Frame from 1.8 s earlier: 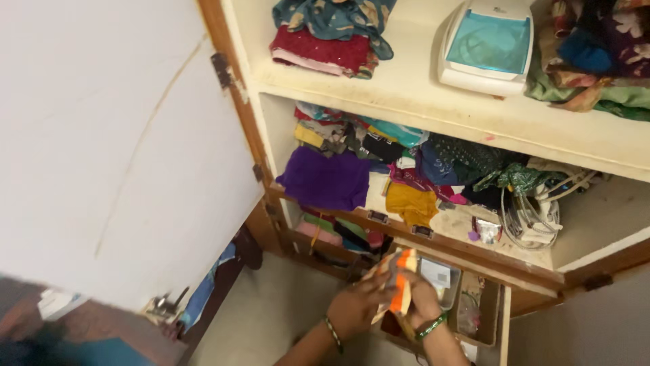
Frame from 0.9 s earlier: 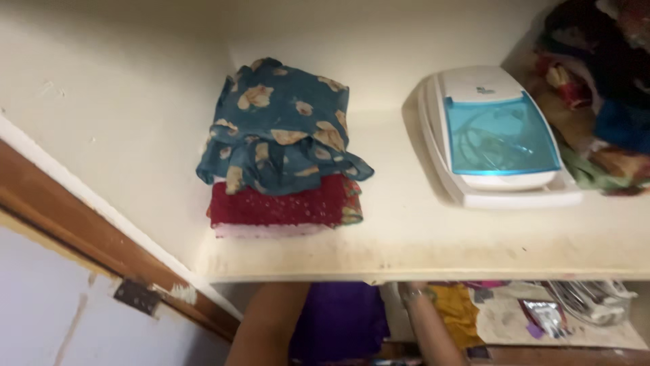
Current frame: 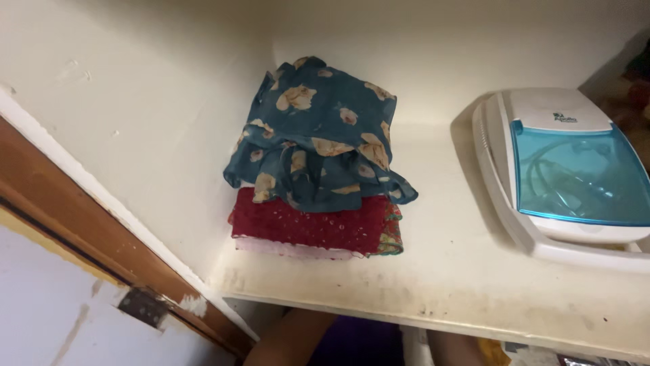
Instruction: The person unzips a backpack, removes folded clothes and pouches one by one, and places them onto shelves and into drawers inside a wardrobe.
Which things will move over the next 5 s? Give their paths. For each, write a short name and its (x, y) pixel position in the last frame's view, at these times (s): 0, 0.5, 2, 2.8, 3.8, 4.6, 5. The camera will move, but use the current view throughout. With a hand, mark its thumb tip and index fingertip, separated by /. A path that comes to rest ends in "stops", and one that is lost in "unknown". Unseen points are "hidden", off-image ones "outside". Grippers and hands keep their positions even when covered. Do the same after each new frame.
left hand: (356, 261)/(358, 245) (361, 265)/(363, 249) outside outside outside outside outside
right hand: (424, 236)/(433, 227) (379, 268)/(388, 249) outside outside outside outside outside

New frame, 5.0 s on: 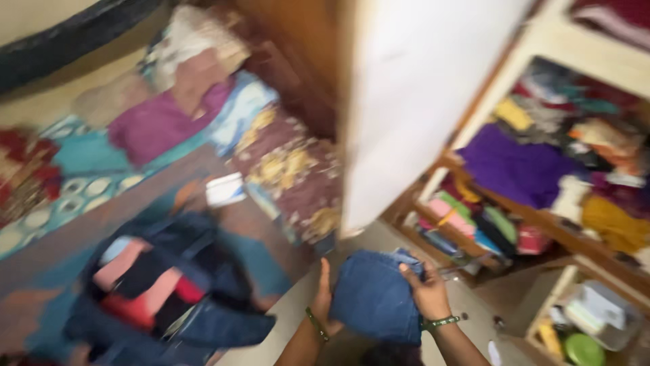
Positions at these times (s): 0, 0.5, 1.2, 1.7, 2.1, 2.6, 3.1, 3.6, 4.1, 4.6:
folded blue jeans: (376, 297) (506, 203) (502, 151) (488, 158) (476, 149) (491, 162) stops
purple cloth: (513, 168) (513, 168) (512, 195) (545, 191) (560, 196) (537, 212) (593, 209) (575, 209) (610, 220) hidden
left hand: (322, 261)/(367, 268) (491, 203)/(475, 191) (493, 148)/(476, 157) (471, 153)/(454, 159) (497, 158)/(502, 142) (503, 174)/(488, 164) (580, 235)/(567, 206) (574, 268)/(571, 241) (569, 256)/(543, 254) (634, 254)/(640, 248)
right hand: (399, 270)/(406, 255) (527, 194)/(531, 190) (527, 185)/(547, 189) (551, 180)/(574, 175) (467, 183)/(475, 162) (594, 219)/(620, 232) (631, 230)/(644, 227) (597, 217)/(599, 218) (610, 207)/(621, 199) outside

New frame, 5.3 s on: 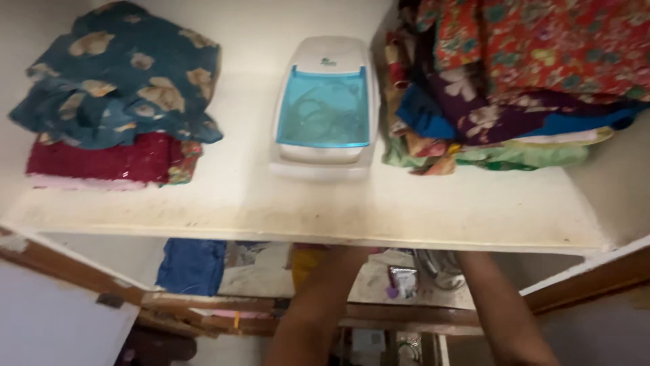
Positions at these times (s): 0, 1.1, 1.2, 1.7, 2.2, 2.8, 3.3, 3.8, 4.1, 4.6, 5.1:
left hand: (387, 197)/(383, 185) outside/(260, 350) outside outside outside outside outside outside outside outside outside
right hand: (425, 197)/(430, 182) (272, 315)/(276, 307) outside/(228, 360) outside outside outside outside outside outside outside outside/(240, 357)

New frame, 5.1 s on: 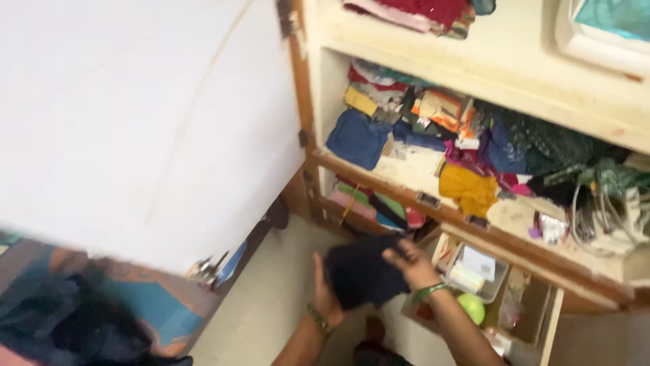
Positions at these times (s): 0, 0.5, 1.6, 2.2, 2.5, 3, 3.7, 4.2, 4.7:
dark navy garment: (366, 270) (416, 167) hidden hidden hidden hidden hidden hidden hidden
pink drawstring pants: outside outside outside outside outside (39, 365) outside outside outside
left hand: (314, 253)/(366, 251) (369, 179)/(389, 188) (222, 334)/(231, 328) outside outside outside outside outside outside
right hand: (383, 259)/(392, 242) (427, 175)/(444, 168) (248, 336)/(237, 325) outside outside outside (110, 338)/(93, 342) (98, 356)/(98, 346) outside/(97, 362)

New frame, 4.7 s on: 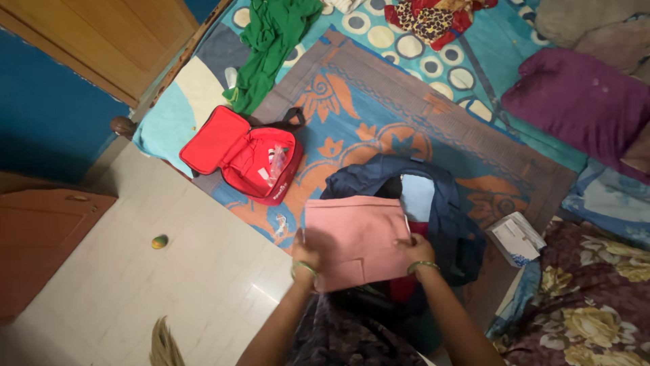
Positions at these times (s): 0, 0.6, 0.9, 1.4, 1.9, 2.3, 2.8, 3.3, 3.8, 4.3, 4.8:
pink drawstring pants: (357, 242) (331, 253) (323, 253) (422, 269) (377, 274) (390, 289) outside hidden hidden hidden hidden
left hand: (313, 243)/(301, 223) (286, 248)/(288, 230) (254, 244)/(262, 229) (313, 250)/(320, 241) (329, 249)/(332, 244) (383, 264)/(381, 246) outside outside unknown
right hand: (397, 240)/(404, 236) (383, 235)/(395, 226) (388, 242)/(386, 234) (512, 252)/(514, 235) (342, 268)/(353, 242) (399, 300)/(399, 278) outside outside unknown

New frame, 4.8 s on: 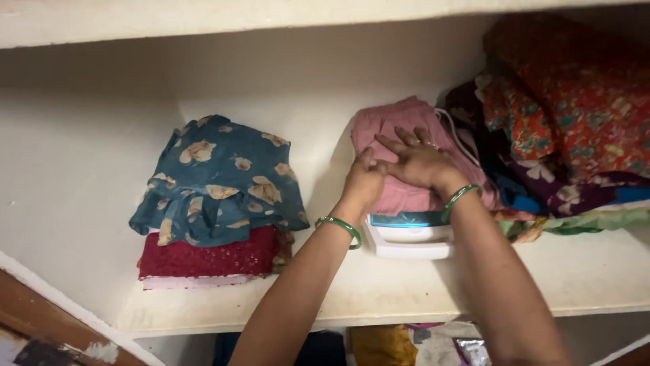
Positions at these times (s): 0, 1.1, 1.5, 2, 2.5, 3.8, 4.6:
left hand: (381, 165)/(371, 148) outside unknown
right hand: (377, 169)/(379, 137) outside outside unknown

